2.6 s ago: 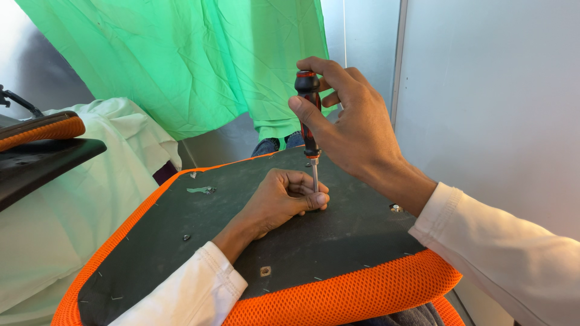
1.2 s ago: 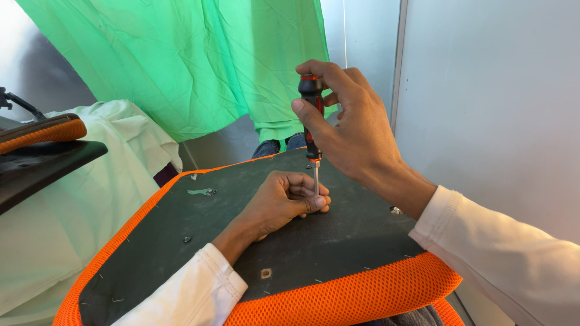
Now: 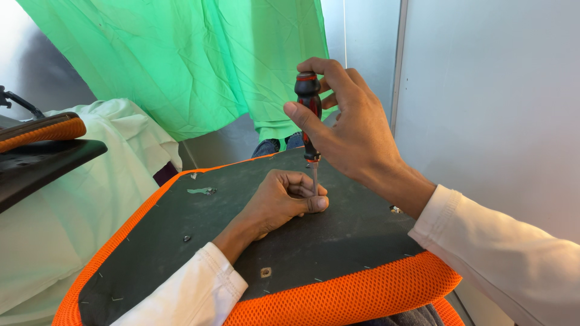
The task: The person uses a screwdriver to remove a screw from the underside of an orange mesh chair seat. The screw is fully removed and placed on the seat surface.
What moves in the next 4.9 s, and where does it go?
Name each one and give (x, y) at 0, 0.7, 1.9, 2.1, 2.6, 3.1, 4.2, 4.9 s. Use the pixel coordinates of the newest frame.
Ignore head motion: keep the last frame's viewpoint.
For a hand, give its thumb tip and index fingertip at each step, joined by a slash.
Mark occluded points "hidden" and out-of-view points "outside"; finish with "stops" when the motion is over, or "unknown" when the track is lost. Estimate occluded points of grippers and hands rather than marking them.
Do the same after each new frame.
right hand: (289, 105)/(301, 68) (310, 105)/(308, 73) (307, 102)/(303, 70) (291, 107)/(301, 70) (296, 110)/(304, 74) (294, 114)/(303, 74) (306, 102)/(304, 70) (313, 99)/(303, 71)

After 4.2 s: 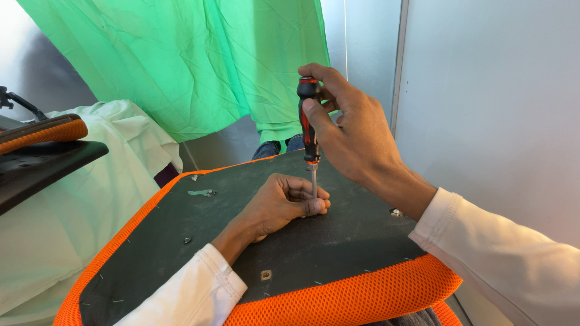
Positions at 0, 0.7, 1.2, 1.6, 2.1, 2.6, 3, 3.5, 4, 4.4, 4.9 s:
right hand: (308, 104)/(306, 72) (315, 101)/(304, 73) (304, 106)/(302, 76) (301, 111)/(301, 77) (306, 105)/(304, 71) (299, 107)/(303, 74) (300, 105)/(302, 73) (296, 111)/(303, 72) (298, 103)/(300, 74) (295, 109)/(304, 74) (304, 107)/(305, 74)

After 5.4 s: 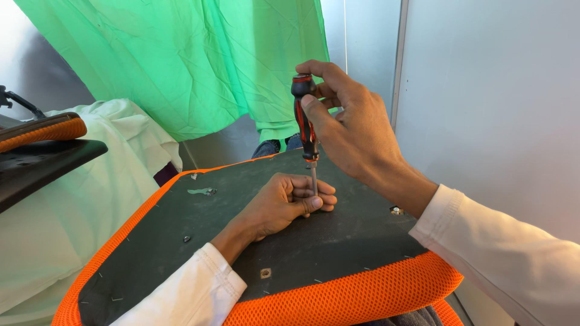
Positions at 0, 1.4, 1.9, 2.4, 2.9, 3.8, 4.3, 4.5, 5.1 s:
right hand: (308, 102)/(302, 72) (298, 108)/(301, 70) (294, 110)/(304, 72) (299, 101)/(303, 72) (310, 100)/(309, 73) (307, 109)/(308, 76) (311, 101)/(306, 76) (296, 107)/(310, 76) (296, 111)/(303, 75)

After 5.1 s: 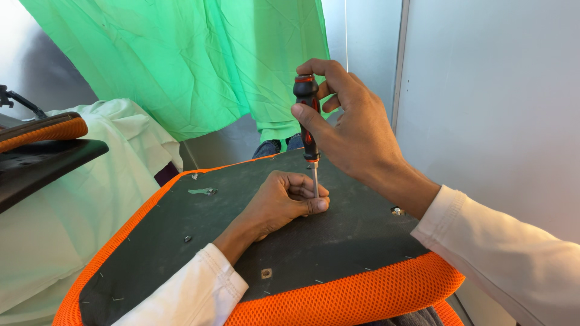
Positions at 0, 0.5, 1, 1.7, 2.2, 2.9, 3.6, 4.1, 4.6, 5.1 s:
right hand: (296, 111)/(303, 74) (302, 108)/(302, 77) (298, 112)/(301, 75) (306, 105)/(299, 74) (307, 102)/(298, 72) (296, 102)/(300, 70) (306, 104)/(304, 70) (302, 105)/(310, 75) (307, 109)/(308, 74) (311, 104)/(307, 73)

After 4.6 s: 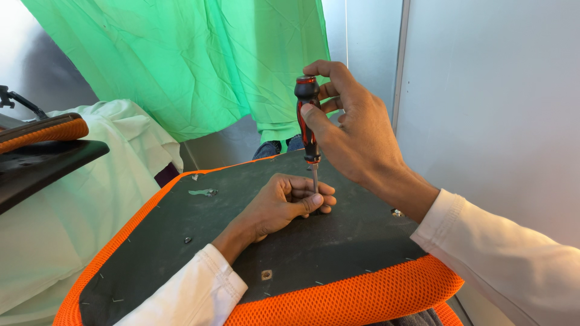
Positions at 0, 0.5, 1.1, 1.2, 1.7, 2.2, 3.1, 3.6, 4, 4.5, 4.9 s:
right hand: (306, 109)/(307, 74) (310, 104)/(306, 73) (301, 103)/(297, 70) (292, 107)/(299, 70) (295, 108)/(302, 75) (300, 107)/(304, 75) (305, 100)/(301, 69) (298, 102)/(300, 71) (297, 102)/(299, 69) (301, 104)/(297, 74) (296, 116)/(303, 78)

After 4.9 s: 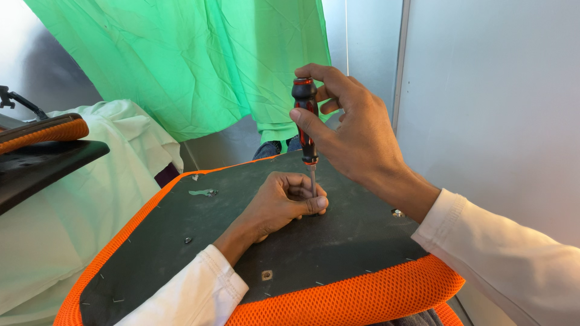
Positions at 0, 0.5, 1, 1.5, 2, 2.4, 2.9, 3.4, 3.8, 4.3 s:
right hand: (296, 115)/(303, 78) (295, 112)/(302, 76) (299, 108)/(302, 76) (297, 115)/(303, 78) (289, 111)/(300, 69) (292, 104)/(300, 74) (298, 101)/(301, 71) (314, 103)/(305, 73) (300, 111)/(305, 75) (299, 104)/(305, 73)

